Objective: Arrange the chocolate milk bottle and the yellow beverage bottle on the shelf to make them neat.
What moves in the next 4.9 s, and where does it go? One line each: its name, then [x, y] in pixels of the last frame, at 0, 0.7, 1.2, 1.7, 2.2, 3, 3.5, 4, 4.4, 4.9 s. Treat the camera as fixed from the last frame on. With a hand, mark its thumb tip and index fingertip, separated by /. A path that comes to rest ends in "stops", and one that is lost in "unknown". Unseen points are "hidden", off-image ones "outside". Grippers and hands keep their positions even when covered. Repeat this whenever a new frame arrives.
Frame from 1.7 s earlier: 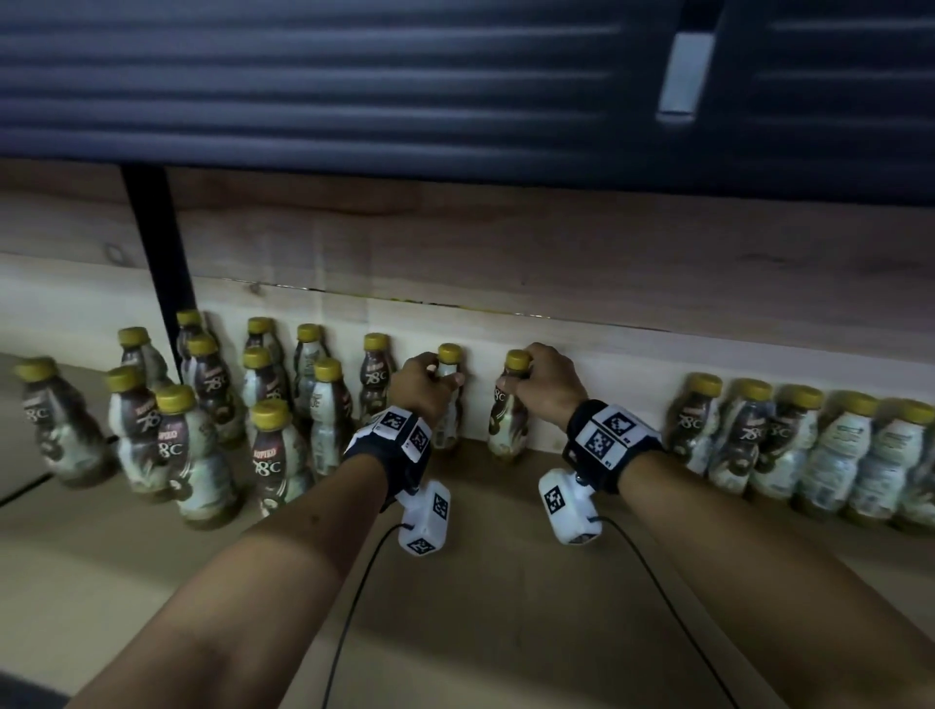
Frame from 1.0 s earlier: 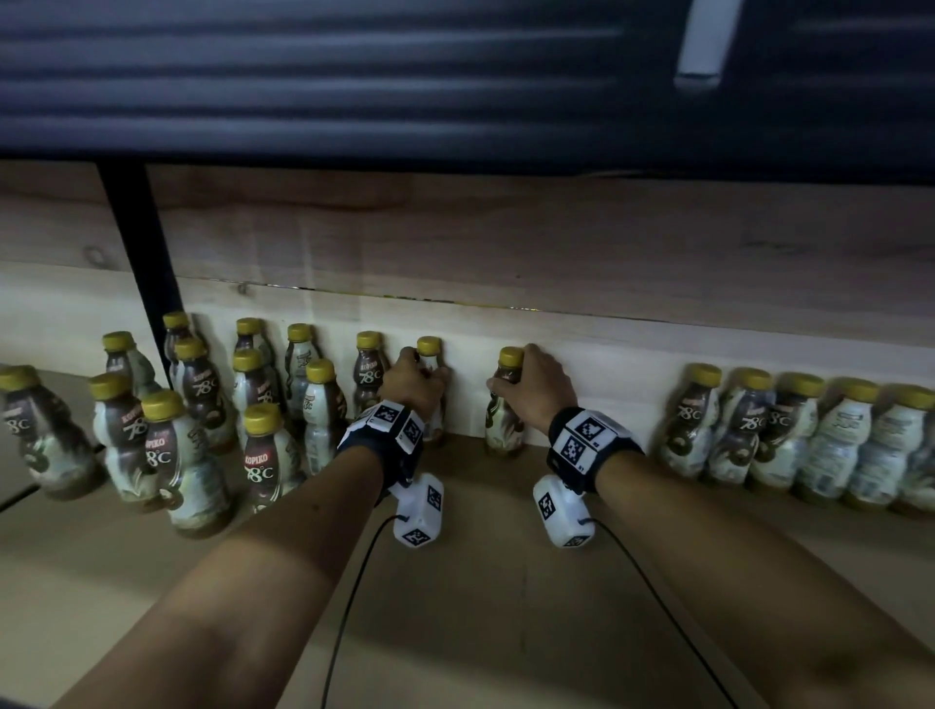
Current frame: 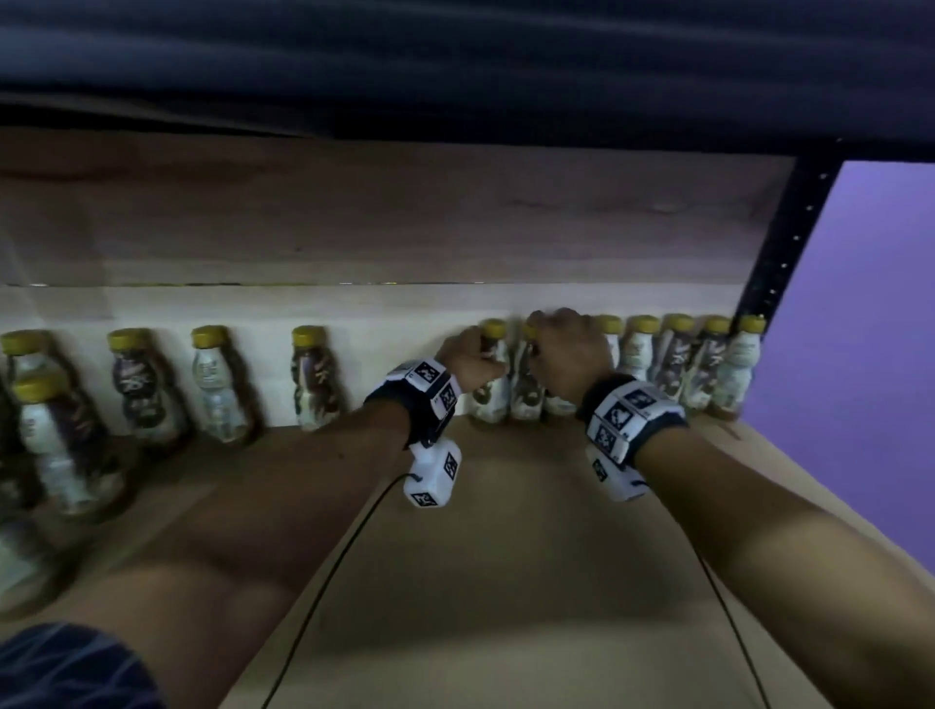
yellow-capped Kopiko bottle: [491, 373] [434, 406] [87, 457] [73, 454] [106, 449] [114, 450] [126, 424] stops
yellow-capped Kopiko bottle: [527, 377] [485, 414] [275, 442] [235, 439] [260, 443] [273, 443] [276, 433] [280, 422] stops
yellow-capped Kopiko bottle: [606, 345] [606, 345] [606, 345] [606, 345] [606, 345] [606, 345] [606, 345] [606, 345] [606, 345] [599, 372]
left hand: [503, 367]/[491, 351] [460, 383]/[454, 364] [217, 410]/[202, 394] [177, 411]/[175, 397] [185, 416]/[171, 405] [177, 408]/[149, 377] [321, 368]/[335, 351] [531, 416]/[530, 393] [563, 370]/[546, 353] [583, 361]/[566, 345]
right hand: [537, 359]/[538, 331] [477, 383]/[475, 379] [292, 401]/[286, 391] [251, 400]/[235, 372] [270, 407]/[262, 385] [265, 407]/[293, 395] [389, 465]/[415, 429] [611, 460]/[627, 435] [625, 376]/[632, 353] [611, 359]/[602, 332]

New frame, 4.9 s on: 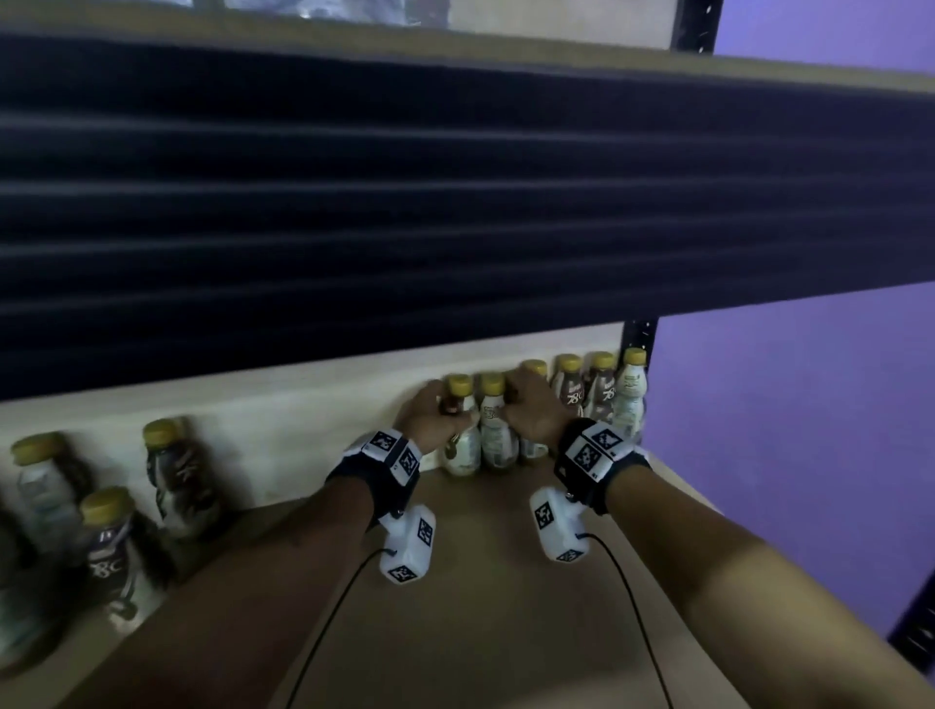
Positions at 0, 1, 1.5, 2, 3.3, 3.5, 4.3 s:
yellow-capped Kopiko bottle: [460, 425] [171, 633] outside outside outside stops
yellow-capped Kopiko bottle: [497, 422] [244, 598] outside outside outside stops
yellow-capped Kopiko bottle: [535, 383] [535, 383] [535, 383] [535, 383] [535, 383] [535, 383] [532, 421]
yellow-capped Kopiko bottle: [568, 383] [568, 383] [568, 383] [568, 383] [568, 383] [568, 383] [566, 416]
left hand: [476, 415]/[460, 400] [193, 608]/[203, 561] outside outside [282, 544]/[292, 495] [421, 516]/[415, 477] [537, 400]/[523, 376]
right hand: [504, 410]/[495, 381] [248, 568]/[232, 529] [21, 675]/[8, 639] [11, 667]/[29, 620] [402, 501]/[415, 497] [510, 482]/[525, 460] [572, 391]/[573, 376]

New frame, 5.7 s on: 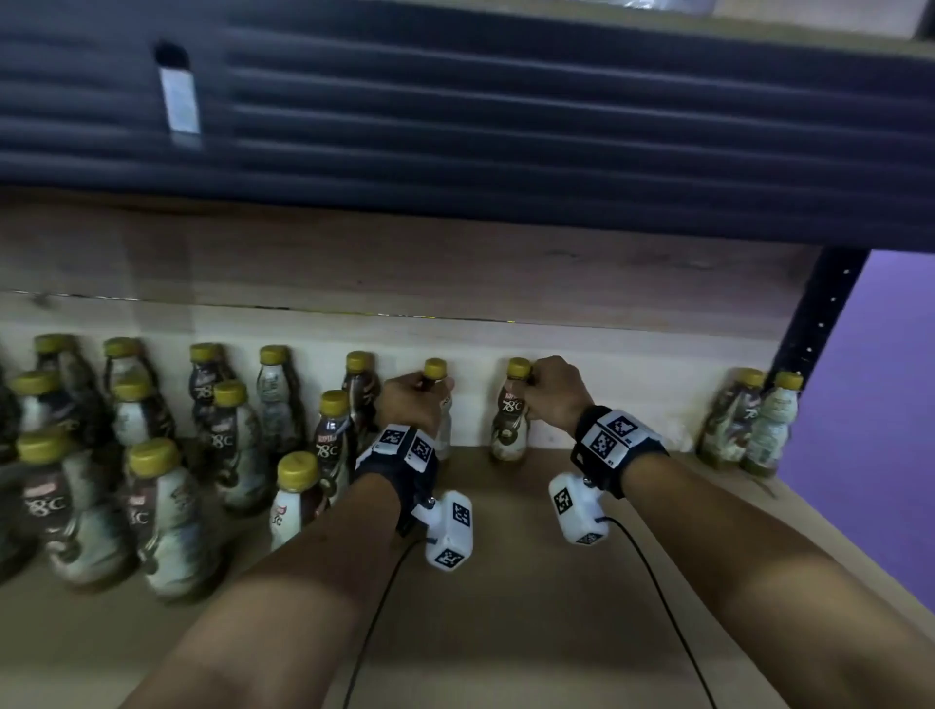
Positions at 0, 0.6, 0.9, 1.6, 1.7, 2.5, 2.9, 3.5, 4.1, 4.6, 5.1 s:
yellow-capped Kopiko bottle: [437, 409] [428, 400] [430, 396] hidden hidden [425, 382] stops
yellow-capped Kopiko bottle: [511, 412] [497, 409] [497, 409] [497, 398] stops
yellow-capped Kopiko bottle: [732, 418] [732, 418] [732, 418] [732, 418] [732, 418] [747, 412] [737, 422] [545, 448] [412, 466] [417, 460] [419, 461]
yellow-capped Kopiko bottle: [771, 424] [771, 424] [771, 424] [771, 424] [771, 424] [778, 418] [767, 441] [587, 457] [490, 465] [508, 471] [517, 470]
left hand: [449, 376]/[442, 383] [432, 371]/[431, 371] [445, 365]/[425, 366] [559, 367]/[546, 360] [596, 385]/[579, 379] [734, 421]/[727, 384] [734, 416]/[733, 399] [556, 424]/[554, 416] [424, 438]/[424, 421] [425, 440]/[418, 415] [425, 443]/[418, 425]
right hand: [509, 384]/[520, 395] [498, 379]/[508, 382] [491, 383]/[505, 372] [645, 387]/[655, 387] [676, 392]/[684, 393] [768, 422]/[789, 391] [754, 432]/[755, 425] [568, 442]/[574, 430] [473, 447]/[485, 431] [491, 456]/[510, 430] [501, 457]/[517, 434]

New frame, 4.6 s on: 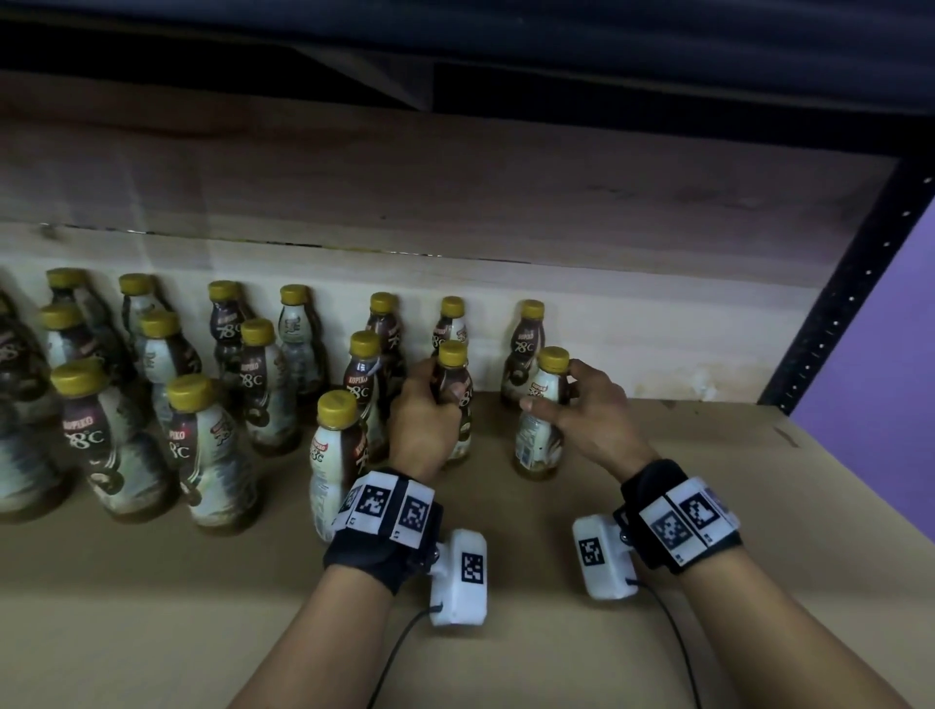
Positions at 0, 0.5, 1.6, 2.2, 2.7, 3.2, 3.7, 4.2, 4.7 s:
yellow-capped Kopiko bottle: [542, 414] [553, 413] [538, 408] [536, 391] [535, 391] [525, 385] stops
left hand: [456, 382]/[448, 358] [456, 386]/[447, 368] [468, 423]/[451, 399] [465, 404]/[453, 386] [462, 403]/[443, 382] [496, 332]/[456, 290] [268, 334]/[293, 310] [254, 363]/[281, 340] [265, 356]/[274, 339]
right hand: [524, 399]/[541, 374] [533, 401]/[548, 379] [524, 411]/[540, 381] [518, 397]/[537, 369] [515, 396]/[538, 372] [532, 316]/[563, 281] [360, 354]/[365, 312] [342, 386]/[360, 346] [346, 384]/[364, 345]

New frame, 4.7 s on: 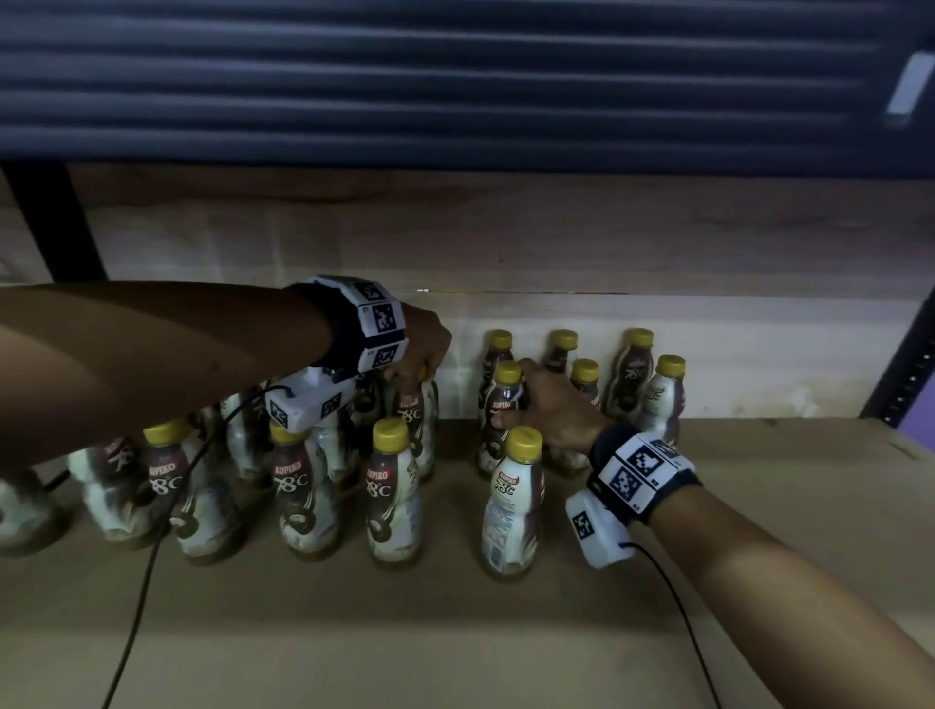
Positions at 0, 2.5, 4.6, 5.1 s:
yellow-capped Kopiko bottle: [415, 414] [393, 410] stops
yellow-capped Kopiko bottle: hidden [250, 416] [256, 394] [256, 394]
left hand: [415, 397]/[416, 380] [259, 379]/[255, 374] [107, 301]/[112, 281] [123, 394]/[113, 368]
right hand: [492, 419]/[500, 382] [329, 384]/[311, 379] [131, 332]/[133, 304] [224, 365]/[240, 331]

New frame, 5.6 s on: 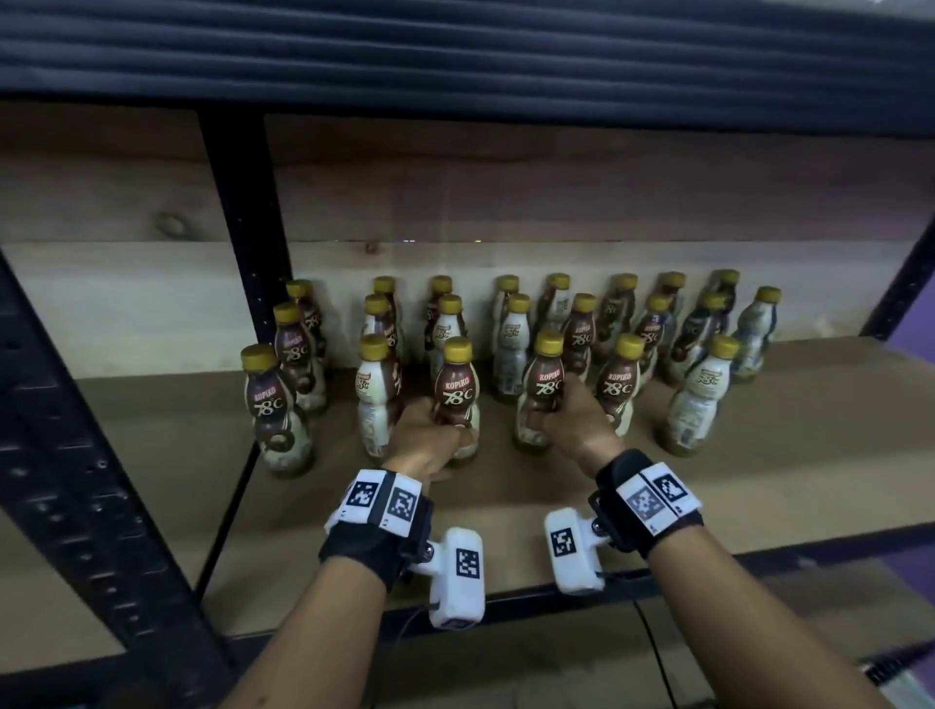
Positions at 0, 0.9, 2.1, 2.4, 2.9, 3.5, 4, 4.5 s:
yellow-capped Kopiko bottle: [618, 384] [618, 384] [547, 388] [542, 386] [542, 386] hidden hidden hidden
yellow-capped Kopiko bottle: [698, 395] [698, 395] [632, 382] [627, 381] [627, 381] hidden hidden hidden
yellow-capped Kopiko bottle: [456, 399] [437, 404] [437, 404] [437, 404] [437, 404] hidden hidden hidden
left hand: [475, 429]/[460, 406] [566, 422]/[558, 405] [625, 419]/[598, 399] [680, 475]/[667, 469] [661, 705]/[636, 677] [532, 589]/[519, 573] [494, 616]/[475, 598] outside
right hand: [523, 421]/[539, 390] [625, 428]/[625, 420] [687, 408]/[697, 391] [737, 487]/[732, 475] [678, 671]/[661, 657] [570, 568]/[563, 552] [535, 608]/[531, 583] outside/[541, 689]

